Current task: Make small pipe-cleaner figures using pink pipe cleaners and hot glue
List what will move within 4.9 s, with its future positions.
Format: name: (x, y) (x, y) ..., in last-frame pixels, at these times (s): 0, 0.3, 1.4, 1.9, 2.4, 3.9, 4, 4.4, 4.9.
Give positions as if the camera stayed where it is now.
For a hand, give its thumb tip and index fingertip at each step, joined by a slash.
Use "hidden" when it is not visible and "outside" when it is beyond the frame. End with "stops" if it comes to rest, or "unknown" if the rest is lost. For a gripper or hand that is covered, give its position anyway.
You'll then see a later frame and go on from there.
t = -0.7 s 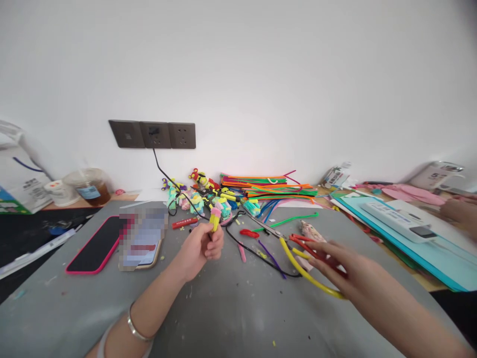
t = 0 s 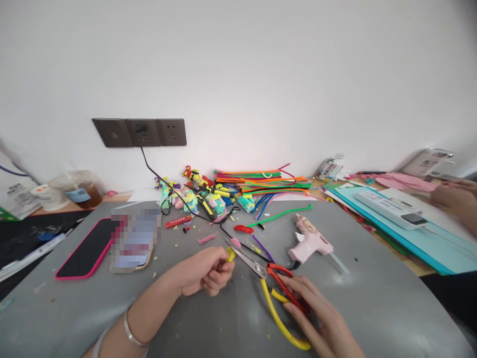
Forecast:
yellow and pink pipe-cleaner figure: (233, 250) (232, 250) (229, 257) (227, 252) stops
scissors with red and yellow handles: (267, 275) (266, 275) (273, 283) hidden hidden (262, 279) stops
short pink pipe-cleaner piece: (206, 239) (206, 239) (206, 239) (206, 239) (206, 239) (208, 239) (208, 236) (213, 225) (213, 222)
short pink pipe-cleaner piece: (236, 249) (236, 249) (236, 249) (236, 249) (236, 249) (236, 249) (236, 249) (238, 251) (243, 218)
left hand: (232, 264)/(221, 269) (233, 265)/(221, 268) (227, 258)/(212, 274) (217, 260)/(218, 266) (217, 260)/(217, 266) (199, 240)/(203, 245) (200, 236)/(202, 243) (217, 225)/(212, 229) (212, 220)/(213, 223)
right hand: (289, 301)/(277, 283) (290, 299)/(276, 279) (299, 312)/(287, 292) unknown

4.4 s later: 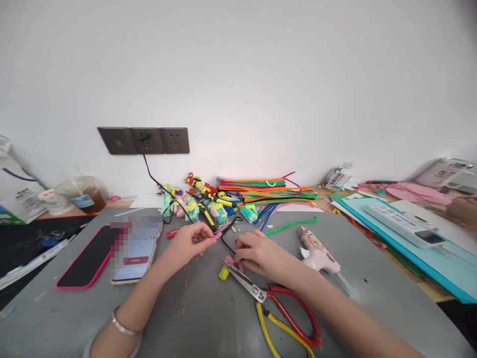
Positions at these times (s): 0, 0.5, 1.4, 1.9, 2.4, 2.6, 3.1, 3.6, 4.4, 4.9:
short pink pipe-cleaner piece: (215, 237) (215, 233) (206, 229) (210, 248) (213, 250) (212, 246) (212, 245) (210, 242) stops
short pink pipe-cleaner piece: (239, 265) (245, 232) (206, 231) (209, 251) (212, 253) (210, 251) (211, 247) (209, 244) (208, 244) (205, 242)
long pink pipe cleaner: hidden hidden hidden hidden hidden hidden hidden (251, 168) (290, 101) (277, 151)
left hand: (218, 238)/(213, 241) (214, 232)/(215, 235) (209, 230)/(204, 234) (215, 250)/(212, 252) (217, 251)/(214, 252) (214, 247)/(213, 247) (214, 244)/(216, 244) (213, 247)/(211, 242) (210, 240)/(207, 239) (208, 227)/(207, 215)
right hand: (240, 257)/(238, 266) (243, 229)/(247, 237) (231, 218)/(225, 223) (228, 216)/(228, 220) (238, 213)/(241, 218) (255, 202)/(252, 203) (247, 190)/(244, 188) (251, 173)/(251, 175) (295, 77)/(283, 79) (322, 108)/(310, 112)

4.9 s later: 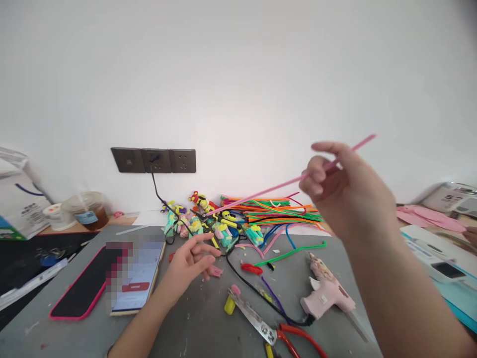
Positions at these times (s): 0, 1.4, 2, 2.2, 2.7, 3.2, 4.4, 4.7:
short pink pipe-cleaner piece: (215, 270) (218, 272) (229, 269) (230, 270) (230, 280) (228, 284) (208, 264) (200, 261)
long pink pipe cleaner: (287, 183) (315, 269) (316, 279) (334, 286) (284, 338) (309, 267) (259, 284) (243, 273)
left hand: (216, 255)/(214, 238) (210, 270)/(214, 272) (228, 270)/(227, 269) (227, 266)/(226, 269) (226, 265)/(222, 274) (228, 268)/(222, 277) (209, 250)/(207, 257) (208, 246)/(206, 250)
right hand: (330, 148)/(320, 151) (256, 254)/(255, 272) (241, 267)/(247, 274) (240, 271)/(247, 280) (240, 292)/(240, 290) (243, 287)/(241, 298) (306, 245)/(292, 249) (272, 247)/(264, 246)

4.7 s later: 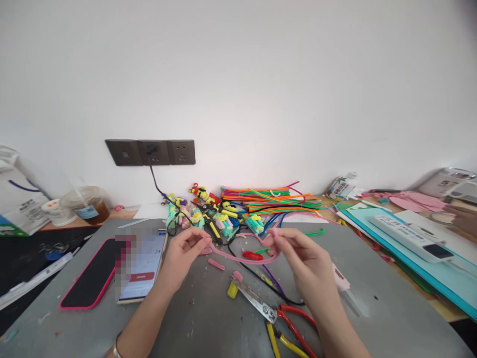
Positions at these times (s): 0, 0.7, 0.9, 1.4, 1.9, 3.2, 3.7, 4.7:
long pink pipe cleaner: (246, 262) (222, 255) (224, 260) (239, 250) (254, 261) (209, 224) (174, 209) (200, 224)
black and yellow pliers: (214, 229) (214, 229) (214, 229) (214, 229) (214, 229) (214, 229) (213, 220) (241, 254)
left hand: (210, 237)/(208, 241) (225, 256)/(223, 257) (224, 254)/(221, 262) (210, 236)/(204, 248) (228, 253)/(220, 264) (211, 242)/(218, 253) (186, 218)/(192, 225) (200, 233)/(204, 244)
right hand: (274, 236)/(266, 235) (225, 255)/(227, 265) (225, 258)/(227, 266) (265, 249)/(269, 281) (300, 241)/(292, 262) (227, 220)/(220, 219) (209, 229)/(215, 202) (237, 246)/(225, 255)

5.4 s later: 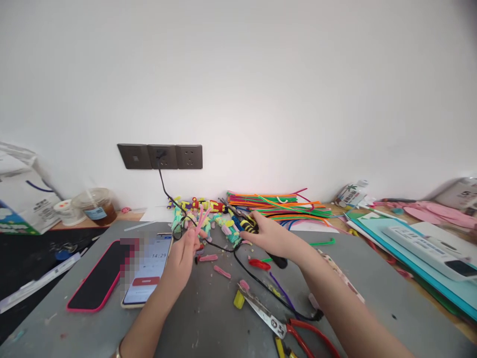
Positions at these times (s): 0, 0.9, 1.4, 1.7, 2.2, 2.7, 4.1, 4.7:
long pink pipe cleaner: hidden (204, 231) (204, 231) (204, 231) (203, 231) hidden (208, 253) (215, 257)
long pink pipe cleaner: hidden hidden hidden (262, 204) (266, 170) (294, 194) (222, 219) (230, 268)
black and yellow pliers: (250, 226) (232, 229) (232, 229) (232, 229) (232, 229) (232, 229) hidden hidden
right hand: (241, 233)/(246, 225) (269, 202)/(263, 198) (266, 207)/(263, 207) (258, 210)/(257, 206) (268, 174)/(265, 176) (336, 110)/(322, 128) (227, 241)/(220, 240) (223, 250)/(218, 253)

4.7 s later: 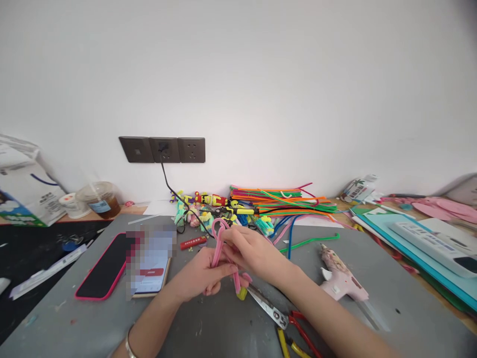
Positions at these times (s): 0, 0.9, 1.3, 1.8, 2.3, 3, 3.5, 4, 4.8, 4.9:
long pink pipe cleaner: (218, 250) (221, 253) (222, 252) (223, 250) (203, 226) (200, 224) (209, 227) (199, 221) (208, 241) (205, 242)
long pink pipe cleaner: (233, 261) (245, 245) (239, 254) (238, 249) (217, 214) (209, 216) (217, 221) (203, 218) (216, 237) (213, 237)
black and yellow pliers: hidden hidden hidden hidden (234, 222) (267, 216) (254, 237) (263, 221) (247, 214) (247, 214)
left hand: (241, 265)/(238, 275) (238, 269)/(238, 281) (239, 269)/(243, 283) (236, 262)/(234, 277) (216, 233)/(218, 238) (204, 230)/(207, 238) (209, 235)/(211, 243) (209, 233)/(211, 236) (223, 238)/(224, 251) (221, 236)/(221, 246)
right hand: (226, 243)/(221, 246) (256, 221)/(245, 230) (251, 225)/(244, 225) (248, 223)/(242, 224) (228, 230)/(228, 203) (269, 216)/(249, 229) (253, 227)/(245, 243) (250, 220)/(254, 227) (207, 218)/(214, 231) (207, 222)/(212, 234)

